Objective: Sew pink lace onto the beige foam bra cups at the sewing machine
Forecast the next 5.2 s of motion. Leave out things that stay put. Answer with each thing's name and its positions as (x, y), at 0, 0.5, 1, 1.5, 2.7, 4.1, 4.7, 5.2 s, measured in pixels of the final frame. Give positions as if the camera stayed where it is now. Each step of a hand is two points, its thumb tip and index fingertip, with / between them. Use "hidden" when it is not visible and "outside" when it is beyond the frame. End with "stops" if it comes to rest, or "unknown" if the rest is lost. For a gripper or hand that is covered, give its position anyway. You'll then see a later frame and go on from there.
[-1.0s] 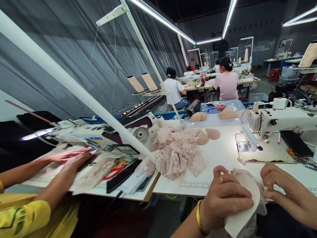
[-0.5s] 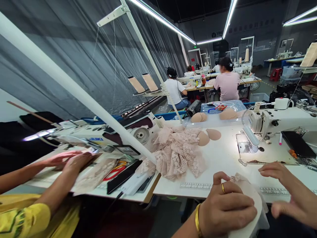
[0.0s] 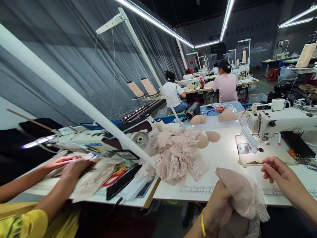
beige foam bra cup with pink lace: (240, 193) (242, 190) (248, 171) (249, 155) (249, 155) (250, 155) (249, 154) (249, 151)
left hand: (244, 185)/(245, 182) (242, 179)/(244, 170) (244, 185)/(241, 185) (239, 162)/(241, 161) (237, 156)/(243, 158) (237, 154)/(245, 154) (238, 153)/(244, 153) (243, 155)/(241, 156)
right hand: (262, 170)/(259, 168) (258, 182)/(249, 165) (254, 159)/(253, 165) (261, 151)/(253, 151) (256, 156)/(251, 156) (259, 152)/(256, 152) (260, 153)/(257, 150) (260, 155)/(257, 155)

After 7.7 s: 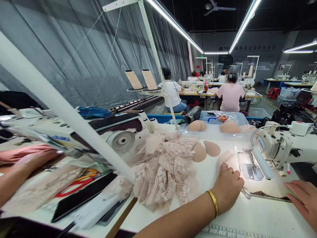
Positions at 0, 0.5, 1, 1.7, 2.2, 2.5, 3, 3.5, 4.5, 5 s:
beige foam bra cup with pink lace: (230, 165) (231, 195) (254, 223) outside outside outside outside outside outside outside
dark metal thread snips: hidden hidden (312, 237) outside (284, 224) (276, 236) (273, 235) (271, 233) (265, 235) (267, 236)
left hand: (233, 187)/(235, 187) (221, 189)/(223, 179) (236, 207)/(233, 219) outside/(253, 237) (258, 230)/(256, 237) (257, 228)/(256, 234) (260, 231)/outside (259, 230)/(257, 237) (258, 236)/outside outside

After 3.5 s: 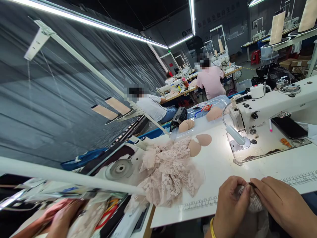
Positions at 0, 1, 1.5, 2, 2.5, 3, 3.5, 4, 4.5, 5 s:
dark metal thread snips: (254, 185) (253, 187) (252, 188) (269, 184) (256, 185) (255, 184) (254, 187) (254, 188) (266, 190) (263, 186)
left hand: (246, 187)/(246, 192) (247, 190)/(248, 194) (248, 193)/(250, 196) (248, 189)/(248, 194) (245, 186)/(247, 188) (246, 187)/(248, 191) (244, 189)/(248, 192) (247, 191)/(250, 194) (247, 191)/(249, 196) (244, 186)/(245, 188)
right hand: (261, 191)/(250, 181) (258, 192)/(249, 183) (256, 193)/(246, 184) (258, 184)/(265, 192) (260, 189)/(250, 181) (259, 188)/(250, 182) (258, 190)/(248, 185) (256, 193)/(249, 193) (255, 192)/(254, 190) (258, 187)/(250, 177)

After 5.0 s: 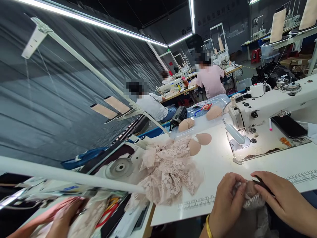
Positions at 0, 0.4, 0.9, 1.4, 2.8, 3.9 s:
dark metal thread snips: (262, 184) (255, 184) stops
left hand: (243, 185)/(245, 187) (245, 186)/(247, 189) (245, 187)/(249, 191) (247, 189)/(250, 194) (246, 185)/(247, 188) (247, 187)/(251, 190)
right hand: (257, 186)/(250, 176) (258, 188)/(250, 181) (257, 187)/(250, 182) (255, 190)/(250, 193) (258, 188)/(251, 183) (257, 188)/(250, 184)

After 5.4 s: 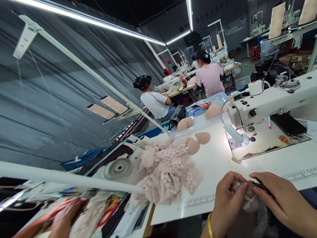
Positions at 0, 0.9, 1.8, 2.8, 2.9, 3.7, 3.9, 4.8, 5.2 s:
dark metal thread snips: (263, 186) (254, 184) (265, 182) (255, 182) (258, 178) (257, 182) (255, 183) (255, 185) (255, 186)
left hand: (248, 183)/(244, 185) (247, 187)/(247, 191) (246, 184)/(246, 187) (247, 185)/(248, 188) (246, 184)/(248, 188) (246, 183)/(248, 186) (247, 183)/(248, 187) (247, 186)/(249, 189) (248, 187)/(249, 191)
right hand: (256, 188)/(249, 178) (256, 186)/(249, 182) (254, 181)/(260, 190) (256, 184)/(251, 183) (257, 182)/(251, 179) (256, 186)/(251, 182) (257, 186)/(251, 181) (259, 187)/(253, 189) (258, 188)/(254, 192)

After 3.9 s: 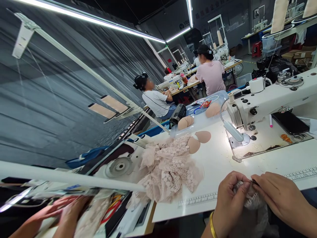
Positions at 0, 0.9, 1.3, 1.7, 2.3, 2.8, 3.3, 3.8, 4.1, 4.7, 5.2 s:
beige foam bra cup with pink lace: (252, 197) (253, 199) (253, 201) (253, 201) (255, 204) (255, 199) (239, 190) (255, 216) outside outside outside
dark metal thread snips: (256, 182) (255, 184) (255, 185) (265, 189) (262, 190) (270, 180) (271, 169) (283, 159) stops
left hand: (247, 183)/(248, 187) (247, 185)/(249, 189) (248, 186)/(250, 190) (250, 184)/(250, 189) (250, 185)/(249, 190) (239, 179)/(242, 185) (238, 188)/(241, 181) (246, 196)/(242, 197) (253, 213)/(244, 208) (261, 235)/(254, 230) (253, 227)/(245, 215)
right hand: (258, 185)/(251, 181) (259, 186)/(254, 188) (259, 188)/(255, 191) (258, 189)/(254, 188) (258, 188)/(255, 192) (255, 182)/(265, 193) (258, 168)/(263, 174) (260, 181)/(264, 193) (264, 202)/(263, 203) (280, 207)/(292, 223) (270, 218)/(280, 225)

